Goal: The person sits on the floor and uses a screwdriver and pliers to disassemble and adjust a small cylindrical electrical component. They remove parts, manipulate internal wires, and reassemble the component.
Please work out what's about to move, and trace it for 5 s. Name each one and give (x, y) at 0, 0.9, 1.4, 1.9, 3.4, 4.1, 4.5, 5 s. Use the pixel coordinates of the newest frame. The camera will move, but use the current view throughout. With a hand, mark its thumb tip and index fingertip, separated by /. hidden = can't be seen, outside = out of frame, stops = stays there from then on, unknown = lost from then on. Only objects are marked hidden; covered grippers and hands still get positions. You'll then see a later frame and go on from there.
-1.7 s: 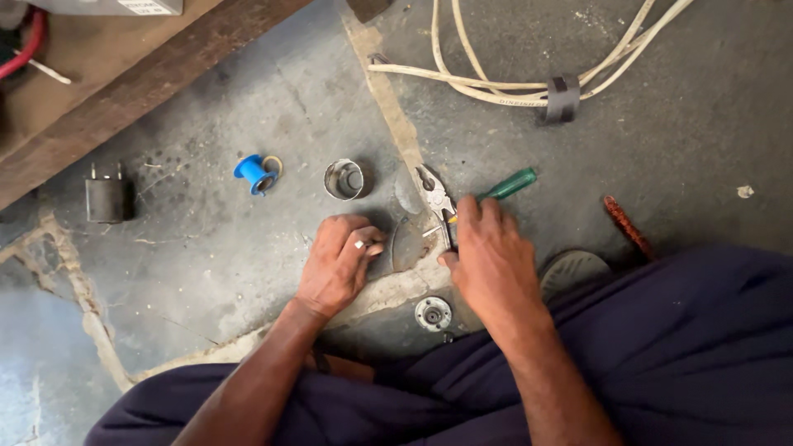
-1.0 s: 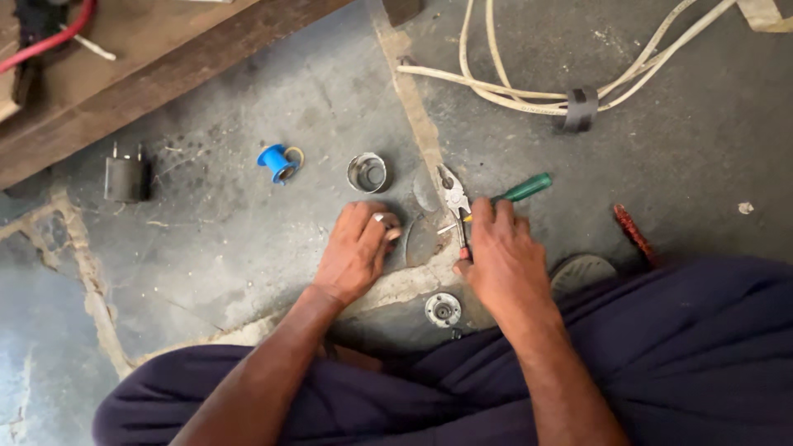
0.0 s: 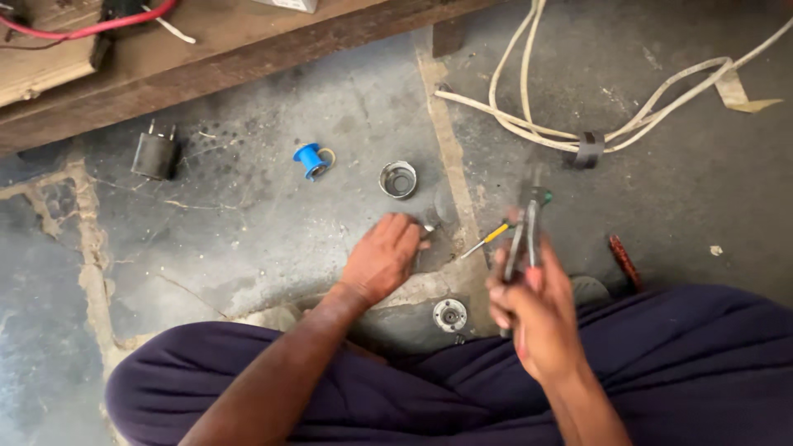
red-handled pliers: (527, 242) (475, 269) (522, 231) (517, 228) (511, 234) (473, 251) (463, 255) (770, 422)
thin metal rod: (426, 228) (416, 228) (411, 227) (408, 234) (399, 233) (405, 228) (414, 237) (421, 226)
left hand: (424, 246)/(418, 234) (420, 248)/(414, 236) (411, 248)/(413, 236) (412, 249)/(416, 237) (402, 250)/(402, 238) (406, 251)/(403, 240) (409, 251)/(410, 237) (411, 252)/(406, 243)
right hand: (502, 287)/(507, 221) (469, 286)/(489, 216) (499, 269)/(531, 214) (501, 266)/(535, 210) (481, 264)/(519, 209) (455, 279)/(492, 217) (448, 286)/(477, 223) (472, 294)/(514, 221)

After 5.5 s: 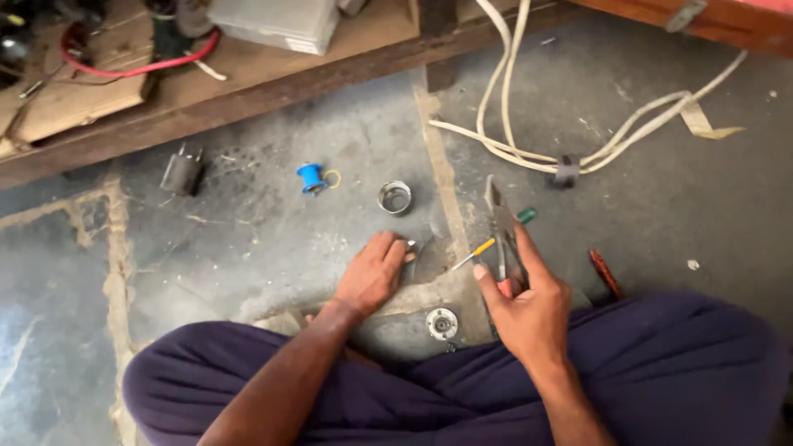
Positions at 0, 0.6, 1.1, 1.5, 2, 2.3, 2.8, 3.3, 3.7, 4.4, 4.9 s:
red-handled pliers: (506, 242) (442, 260) (446, 269) (470, 251) (437, 257) (723, 333) (471, 257) (436, 242) stops
red cylindrical component: hidden hidden hidden hidden hidden hidden hidden (391, 253) (383, 277) (336, 304) (327, 303)
thin metal rod: (410, 244) (407, 241) (405, 238) (403, 236) (412, 233) (417, 231) (422, 255) (415, 255) (476, 218) hidden hidden
left hand: (407, 254)/(405, 245) (400, 258)/(405, 243) (409, 254)/(407, 244) (402, 253)/(401, 241) (399, 257)/(402, 244) (406, 257)/(405, 247) (410, 260)/(409, 248) (404, 277)/(386, 234) (411, 309)/(384, 255) (369, 341)/(327, 275) (359, 351)/(322, 269)
right hand: (475, 261)/(511, 210) (449, 298)/(455, 239) (448, 306)/(458, 244) (452, 279)/(483, 222) (438, 291)/(447, 231) (450, 291)/(475, 227) (461, 276)/(480, 232) (428, 269)/(429, 256) (487, 233)/(480, 219) (449, 270)/(455, 236) (473, 266)/(485, 242)

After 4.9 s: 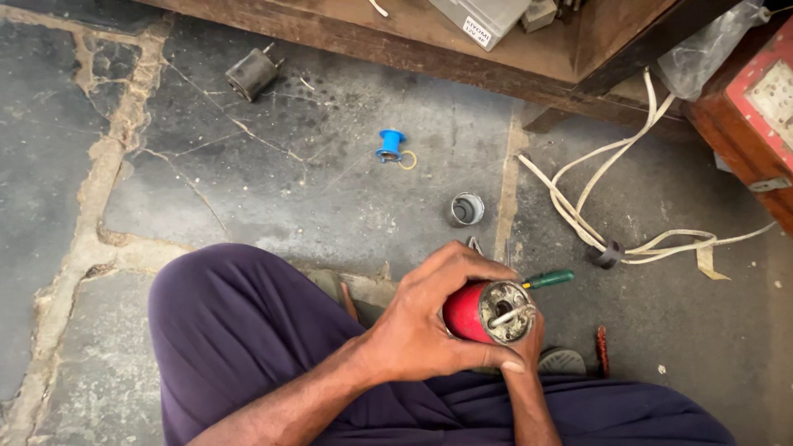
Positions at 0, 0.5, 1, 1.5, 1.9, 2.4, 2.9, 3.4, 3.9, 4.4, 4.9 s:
red-handled pliers: (475, 248) (475, 248) (475, 248) (475, 248) (475, 248) (475, 248) (475, 248) (475, 248) (475, 248) (469, 291) (478, 288)
red cylindrical component: (489, 311) (481, 310) (477, 303) (439, 263) (426, 262) (441, 268) (442, 271) (440, 267) (451, 266) hidden hidden
thin metal rod: hidden hidden hidden (524, 317) (496, 322) (491, 301) (477, 278) (475, 275) (465, 266) (470, 260) (472, 253)
left hand: (514, 370)/(502, 279) (513, 364)/(504, 273) (506, 345)/(503, 267) (444, 293)/(462, 243) (419, 280)/(446, 249) (439, 289)/(468, 251) (451, 261)/(465, 258) (449, 277)/(463, 266) (458, 276)/(465, 266) (461, 274)/(463, 264) (458, 270)/(464, 258)
right hand: (483, 308)/(499, 291) (485, 305)/(500, 294) (483, 302)/(498, 287) (505, 297)/(513, 290) (486, 314)/(490, 305) (483, 297)/(486, 288) (473, 281)/(473, 276) (478, 279)/(478, 271) (483, 309)/(503, 287) (455, 327)/(488, 300) (490, 307)/(475, 299)

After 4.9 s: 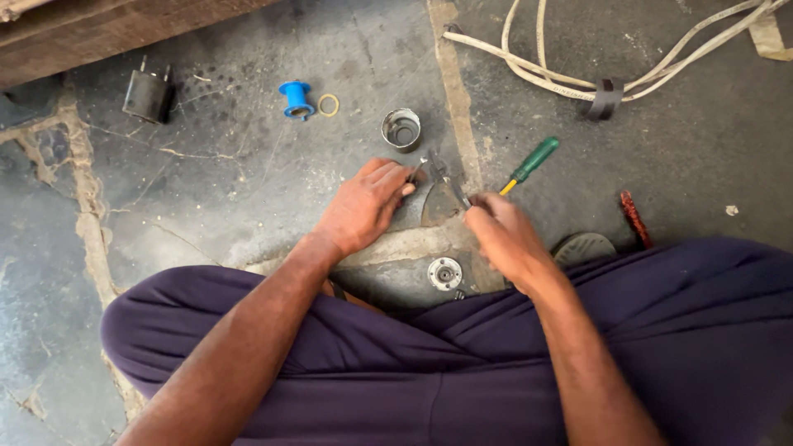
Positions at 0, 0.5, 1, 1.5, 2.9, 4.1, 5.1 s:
red-handled pliers: (462, 198) (485, 170) (521, 214) (707, 294) (458, 205) (436, 204) (509, 182)
thin metal rod: (418, 167) (422, 180) (426, 189) (426, 188) (416, 185) hidden (398, 161)
left hand: (408, 194)/(412, 177) (404, 202)/(412, 185) (406, 207)/(412, 190) (401, 215)/(407, 199) (398, 203)/(406, 186) (393, 201)/(398, 185) (386, 197)/(390, 185)
right hand: (472, 216)/(467, 211) (514, 203)/(471, 184) (494, 257)/(538, 194) (476, 264)/(522, 194) (451, 245)/(474, 176) (441, 247)/(460, 185) (473, 228)/(512, 177)

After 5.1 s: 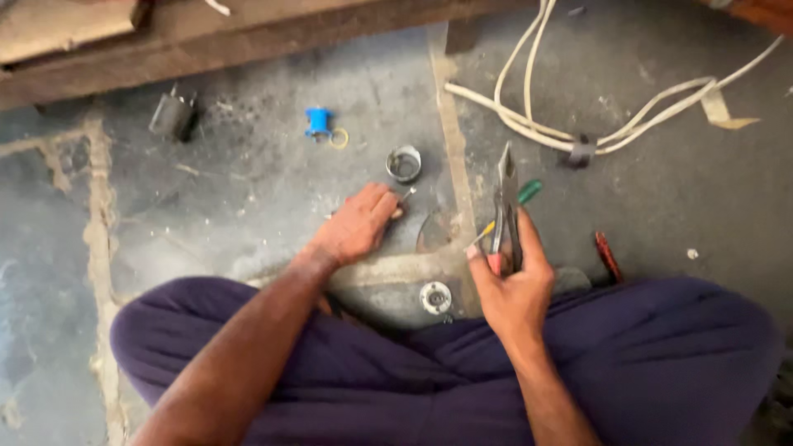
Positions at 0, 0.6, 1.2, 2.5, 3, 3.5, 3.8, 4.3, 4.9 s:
red-handled pliers: (507, 217) (453, 231) (447, 232) (460, 227) (452, 230) (574, 274) (432, 242) (468, 216) (432, 231)
red cylindrical component: hidden (360, 209) (356, 208) (353, 206) (349, 200) (348, 208) (337, 208) (345, 196) (348, 200)
thin metal rod: (406, 195) (410, 211) (412, 209) (401, 213) (403, 206) (410, 213) (395, 212) (400, 201) (398, 204)
right hand: (474, 256)/(510, 213) (445, 256)/(476, 203) (435, 259)/(462, 206) (458, 269)/(477, 210) (451, 272)/(466, 212) (475, 253)/(525, 218) (434, 285)/(445, 231) (453, 259)/(479, 206) (427, 265)/(442, 205)

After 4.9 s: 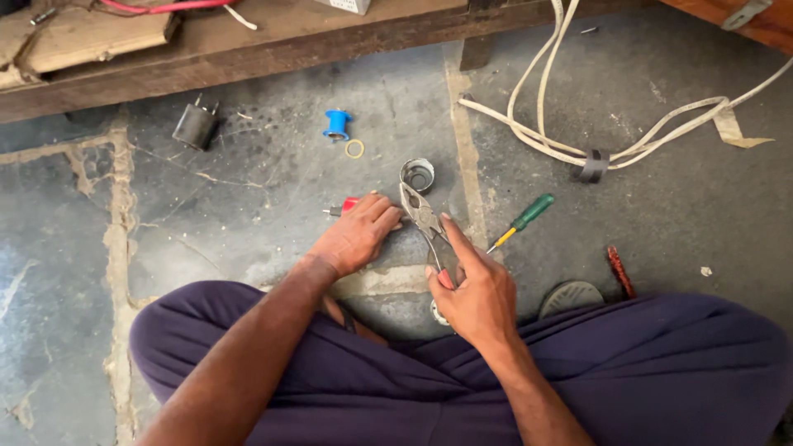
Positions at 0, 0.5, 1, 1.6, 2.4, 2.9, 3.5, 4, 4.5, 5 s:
red-handled pliers: (435, 239) (446, 240) (452, 219) stops
red cylindrical component: (353, 207) (339, 213) (346, 217) (360, 222) (351, 297) (332, 297) (328, 293) (326, 299) stops
thin metal rod: (402, 212) (400, 214) (453, 258) (512, 242) (499, 229) (497, 228) (519, 231) stops
left hand: (391, 232)/(400, 218) (387, 229)/(394, 216) (426, 272)/(435, 256) (358, 230)/(366, 206) (395, 342)/(384, 262) (379, 348)/(371, 262) (376, 344)/(366, 259) (372, 353)/(367, 268) (370, 356)/(367, 272) (362, 358)/(363, 275)
right hand: (430, 272)/(446, 214) (443, 274)/(458, 222) (431, 275)/(439, 243) (499, 227)/(480, 236) (505, 212)/(491, 225) (500, 207)/(488, 222) (497, 207)/(484, 223) stops

